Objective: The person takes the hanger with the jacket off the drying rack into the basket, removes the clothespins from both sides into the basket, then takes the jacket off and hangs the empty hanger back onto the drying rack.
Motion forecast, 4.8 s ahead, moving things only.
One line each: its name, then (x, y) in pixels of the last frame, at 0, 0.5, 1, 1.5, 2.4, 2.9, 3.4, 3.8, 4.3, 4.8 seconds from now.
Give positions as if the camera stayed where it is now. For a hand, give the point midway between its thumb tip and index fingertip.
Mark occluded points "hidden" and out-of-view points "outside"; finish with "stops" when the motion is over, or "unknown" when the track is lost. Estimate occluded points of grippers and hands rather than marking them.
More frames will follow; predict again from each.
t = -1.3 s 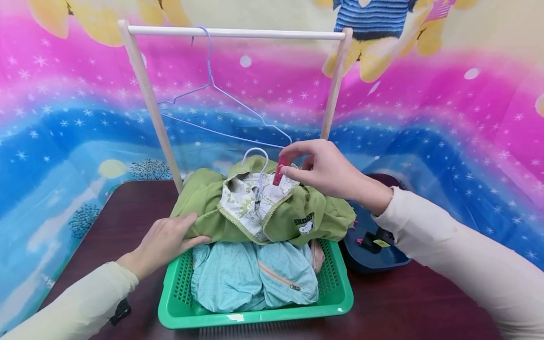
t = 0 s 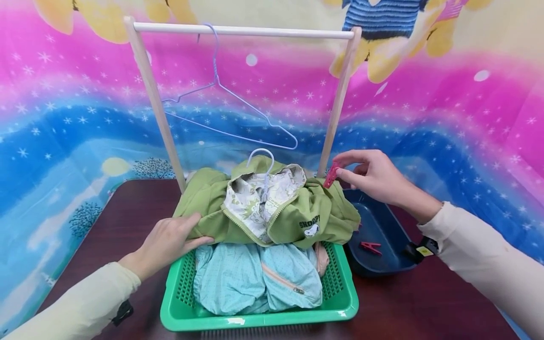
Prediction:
red clothespin: (332, 175) (349, 180) (365, 184) (372, 196) (371, 229) (368, 236) (366, 237) (368, 238) stops
right hand: (336, 168) (355, 173) (372, 178) (381, 191) (381, 227) (378, 236) (376, 239) (378, 239) (380, 239) (373, 221)

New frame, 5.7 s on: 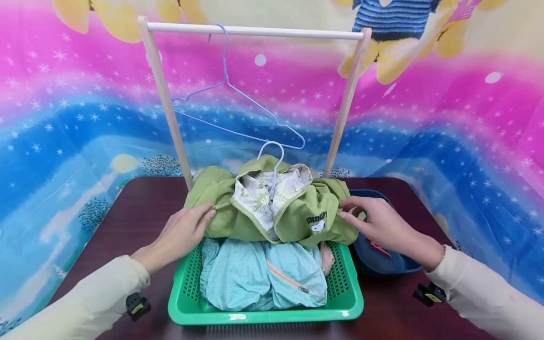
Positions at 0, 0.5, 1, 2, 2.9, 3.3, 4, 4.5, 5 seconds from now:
green jacket with patterned lining: (271, 206) (272, 201) (272, 195) (276, 182) (279, 197) (279, 200) (281, 203) stops
white wire hanger: (275, 177) (277, 171) (281, 162) (248, 137) (246, 129) (259, 141) (261, 148) (269, 155) (276, 155)
left hand: (215, 217) (212, 207) (213, 195) (186, 178) (187, 179) (194, 184) (196, 182) (198, 185) (227, 174)
right hand: (341, 212) (322, 194) (298, 179) (360, 162) (290, 247) (284, 271) (319, 255) (333, 173) (325, 191)

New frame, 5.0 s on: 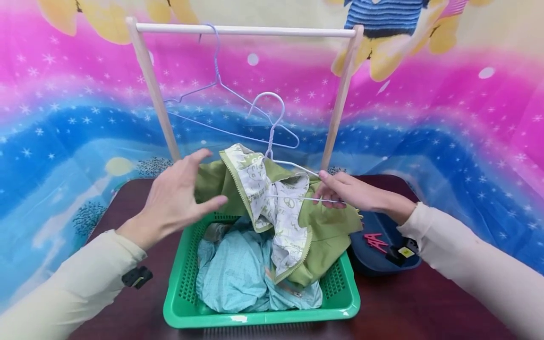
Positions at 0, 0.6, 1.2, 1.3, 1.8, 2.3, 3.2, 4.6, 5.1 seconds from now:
green jacket with patterned lining: (276, 208) (273, 205) (269, 204) (269, 204) (271, 213) (268, 220) stops
white wire hanger: (269, 155) (264, 153) (299, 144) (310, 136) (344, 107) (335, 125) (321, 151) (321, 94) (314, 71)
left hand: (220, 175) (221, 167) (176, 164) (170, 163) (207, 187) (259, 250) (266, 266) stops
right hand: (319, 190) (317, 191) (346, 185) (354, 181) (371, 170) (368, 180) (364, 196) (360, 141) (351, 122)

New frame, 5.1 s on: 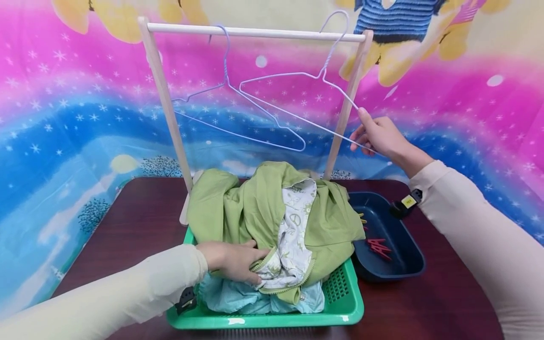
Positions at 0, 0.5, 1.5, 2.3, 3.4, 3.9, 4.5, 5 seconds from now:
green jacket with patterned lining: (273, 223) (272, 224) (272, 226) (272, 227) (274, 228) (273, 217) (270, 237) (270, 243)
white wire hanger: (322, 75) (314, 74) (310, 84) stops
right hand: (358, 126) (350, 122) (360, 140) (343, 174) (310, 183) (311, 165) (288, 222) (281, 274)

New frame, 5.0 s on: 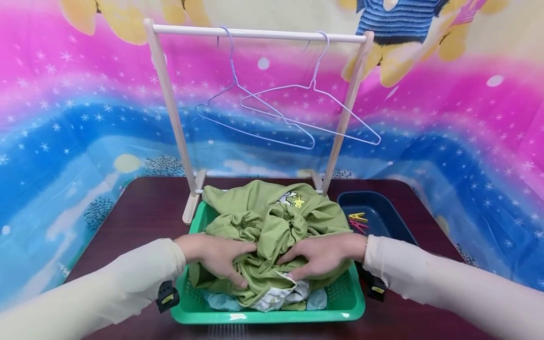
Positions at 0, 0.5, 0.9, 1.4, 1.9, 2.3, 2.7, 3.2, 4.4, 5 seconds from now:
left hand: (257, 265) (258, 280) (261, 277) unknown
right hand: (283, 272) (284, 279) (283, 280) (283, 280) (280, 277) (291, 256) (307, 207) (313, 186) (310, 184) (310, 246)

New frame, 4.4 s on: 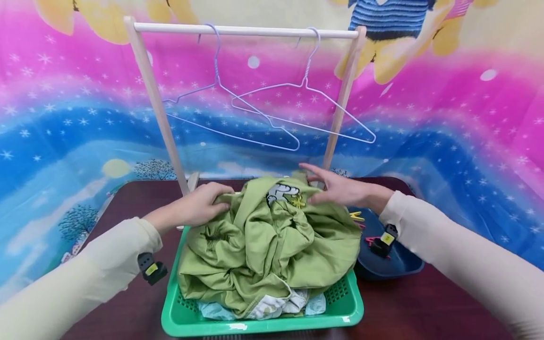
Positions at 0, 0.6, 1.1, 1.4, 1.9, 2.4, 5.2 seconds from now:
green jacket with patterned lining: (269, 246) (268, 251) (268, 253) (268, 255) (266, 259) (266, 263) (268, 265)
left hand: (236, 206) (250, 243) (254, 243) (255, 251) (265, 260) (272, 276) unknown
right hand: (304, 185) (306, 250) (312, 241) (303, 247) (290, 253) (290, 264) (295, 270)

